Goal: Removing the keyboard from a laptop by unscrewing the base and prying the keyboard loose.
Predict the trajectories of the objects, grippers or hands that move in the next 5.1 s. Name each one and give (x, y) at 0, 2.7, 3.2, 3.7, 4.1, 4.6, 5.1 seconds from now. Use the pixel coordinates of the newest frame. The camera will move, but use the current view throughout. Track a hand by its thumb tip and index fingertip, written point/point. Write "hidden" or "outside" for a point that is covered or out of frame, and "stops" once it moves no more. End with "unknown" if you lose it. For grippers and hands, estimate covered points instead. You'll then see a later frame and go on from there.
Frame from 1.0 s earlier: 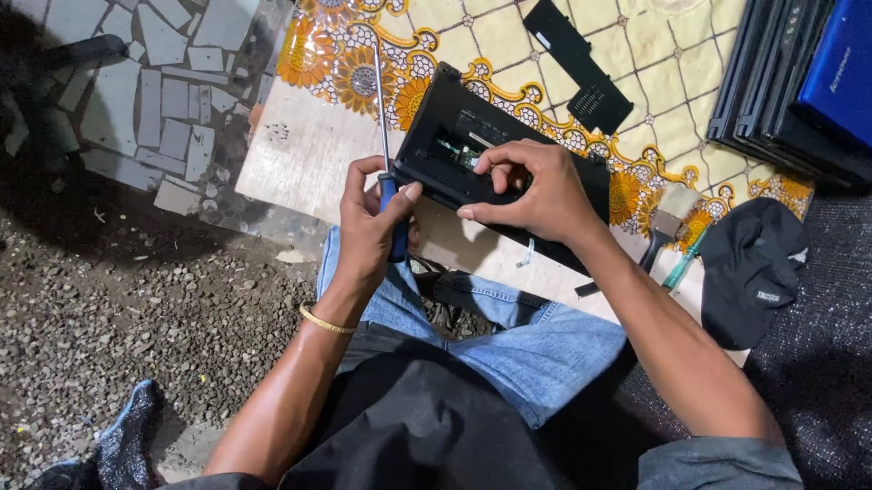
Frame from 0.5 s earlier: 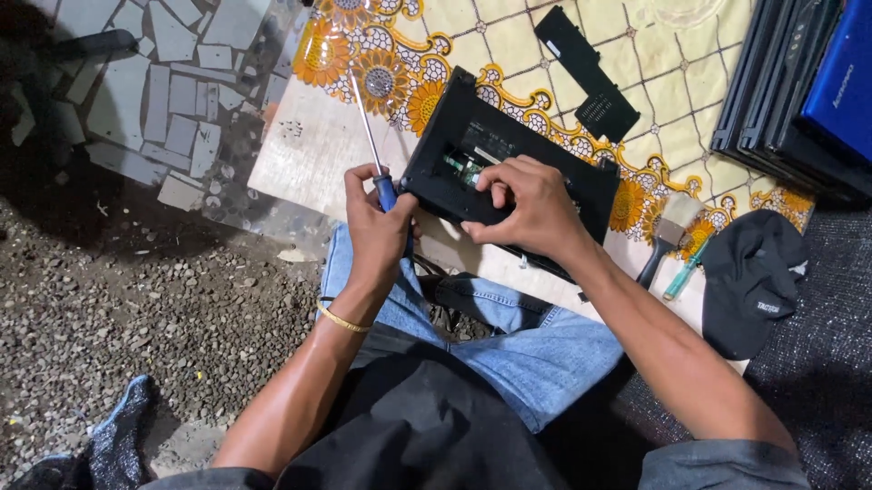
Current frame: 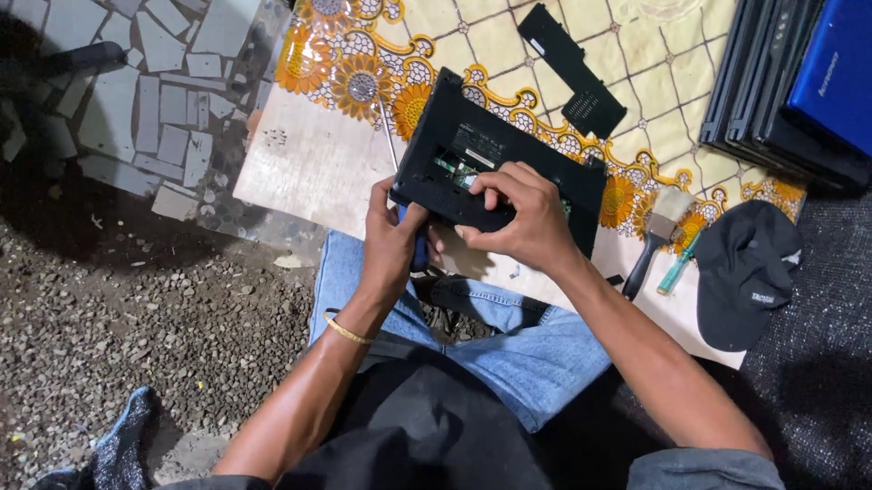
black netbook laptop: (497, 163) (466, 136) (495, 136) (508, 138) stops
blue-handled screwdriver: (399, 193) (640, 21) (657, 41) (679, 13) (361, 174) (367, 200) (394, 208)
left hand: (427, 203)/(413, 182) (607, 51)/(652, 19) (624, 30)/(656, 30) (647, 28)/(674, 3) (390, 182)/(379, 165) (388, 208)/(373, 183) (425, 237)/(383, 187)
right hand: (463, 226)/(473, 193) (499, 261)/(511, 273) (502, 258)/(488, 263) (503, 262)/(486, 264) (559, 273)/(575, 266) (538, 261)/(555, 260) (538, 255)/(550, 257)

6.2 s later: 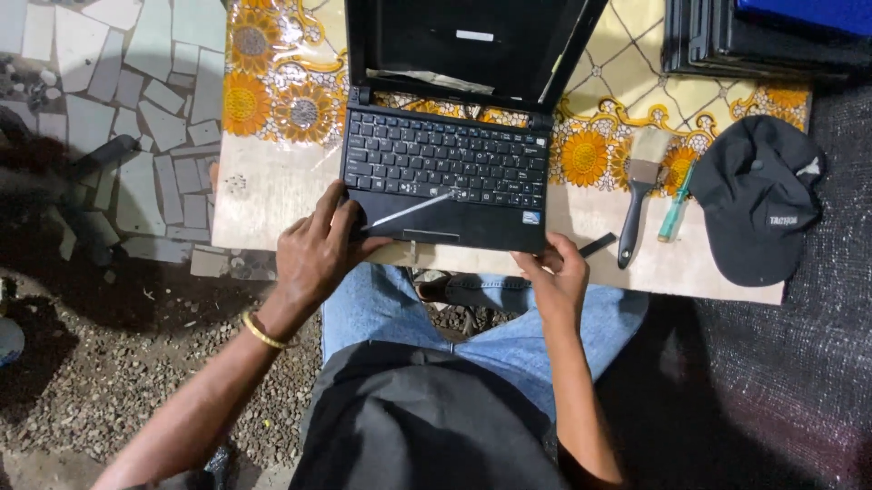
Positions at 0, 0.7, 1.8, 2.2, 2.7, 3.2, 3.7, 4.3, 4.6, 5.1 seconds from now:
black netbook laptop: (452, 125) (451, 108) (478, 115) (478, 116) (476, 127) (472, 124) (456, 92) (451, 73) (476, 45) (470, 27)
blue-handled screwdriver: (362, 229) (346, 208) (376, 121) (377, 110) (367, 229) (372, 234) (306, 123) (322, 139) (331, 133) (340, 127)
left hand: (388, 236)/(354, 201) (380, 216)/(351, 180) (417, 147)/(353, 133) (421, 139)/(357, 123) (407, 228)/(372, 210) (405, 230)/(378, 211) (328, 88)/(340, 99) (349, 136)/(344, 106) (355, 132)/(352, 109) (355, 135)/(348, 99)
right hand: (515, 250)/(535, 235) (519, 209)/(557, 207) (578, 194)/(619, 195) (585, 187)/(623, 190) (571, 228)/(634, 218) (579, 241)/(602, 208) (618, 61)/(614, 99) (575, 115)/(595, 80) (601, 27)/(625, 28) outside

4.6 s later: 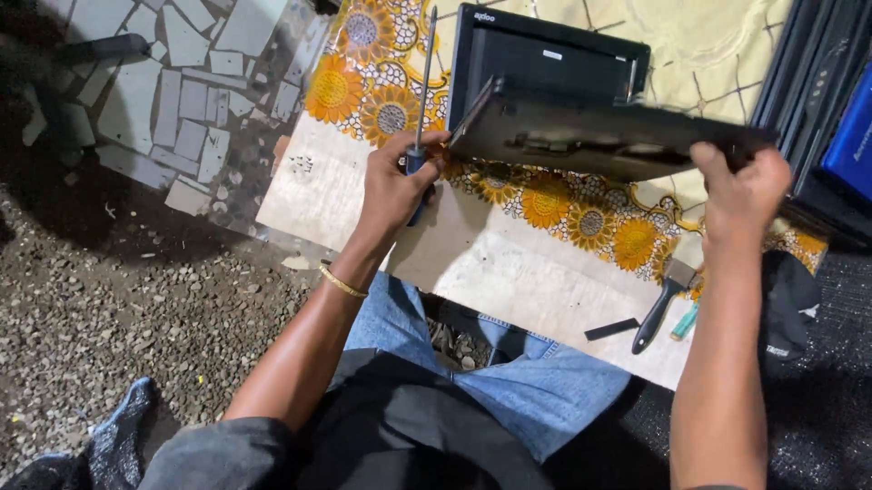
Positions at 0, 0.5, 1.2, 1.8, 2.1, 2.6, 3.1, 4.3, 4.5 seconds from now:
black netbook laptop: (579, 116) (566, 88) (587, 110) (603, 134) (608, 138) (607, 151) (605, 160) (587, 190) (586, 190)
right hand: (697, 143)/(718, 152) (655, 50)/(699, 79) (698, 98)/(744, 132) (752, 133)/(746, 129) (772, 147)/(753, 127) (778, 199)/(777, 174) (749, 217)/(747, 272) (652, 299)/(708, 238) (651, 304)/(706, 243)

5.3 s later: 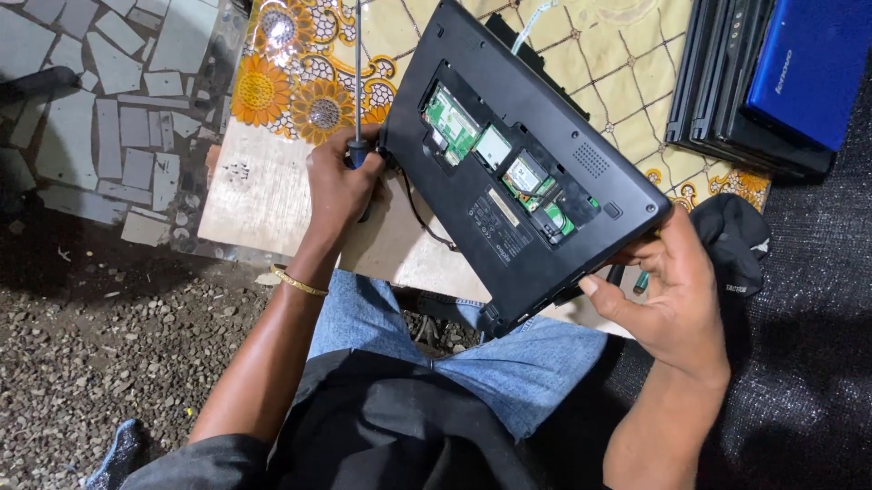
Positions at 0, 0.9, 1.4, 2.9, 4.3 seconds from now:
black netbook laptop: (515, 163) (520, 168) (517, 168) (495, 137) (430, 201)
blue-handled screwdriver: (358, 143) (360, 144) (355, 143) (566, 270) (250, 283)
left hand: (375, 158)/(381, 130) (378, 159)/(381, 135) (371, 153)/(377, 129) (595, 281)/(594, 222) (309, 262)/(283, 243)
right hand: (586, 282)/(619, 205) (613, 273)/(626, 219) (609, 266)/(606, 239) (572, 247)/(561, 240) (531, 251)/(533, 240)

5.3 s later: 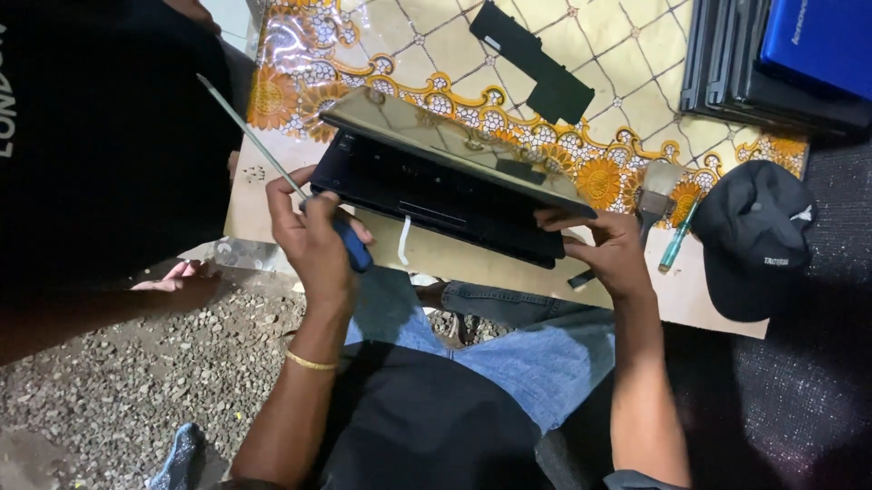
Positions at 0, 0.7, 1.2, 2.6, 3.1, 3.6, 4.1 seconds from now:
black netbook laptop: (450, 177) (461, 172) (465, 168) (472, 125) (466, 126) (470, 117) (479, 105)
blue-handled screwdriver: (313, 207) (306, 197) (311, 201) hidden (317, 116) (309, 119) (309, 119)
left hand: (333, 198)/(312, 171) (341, 195)/(334, 168) (341, 198)/(334, 165) outside (324, 144)/(307, 110) (419, 236)/(411, 188) (445, 204)/(421, 165)
right hand: (546, 241)/(548, 223) (490, 258)/(492, 202) (493, 235)/(492, 190) (466, 255)/(476, 228) (461, 257)/(473, 231) (470, 249)/(481, 220) (515, 202)/(576, 200)

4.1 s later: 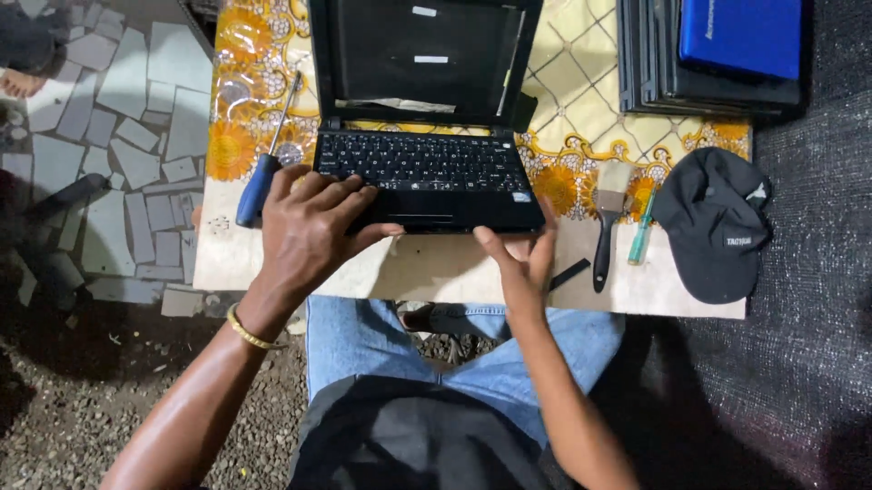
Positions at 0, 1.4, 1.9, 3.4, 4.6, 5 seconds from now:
small green screwdriver: (642, 231) (642, 231) (642, 231) (642, 231) (573, 203) (542, 197)
left hand: (402, 226)/(374, 192) (488, 274)/(489, 226) (500, 244)/(500, 221) (495, 216)/(484, 212) stops
right hand: (472, 216)/(534, 206) (488, 267)/(513, 227) (492, 250)/(518, 214) (645, 220)/(664, 221) (581, 204)/(571, 195) (568, 200)/(555, 212)

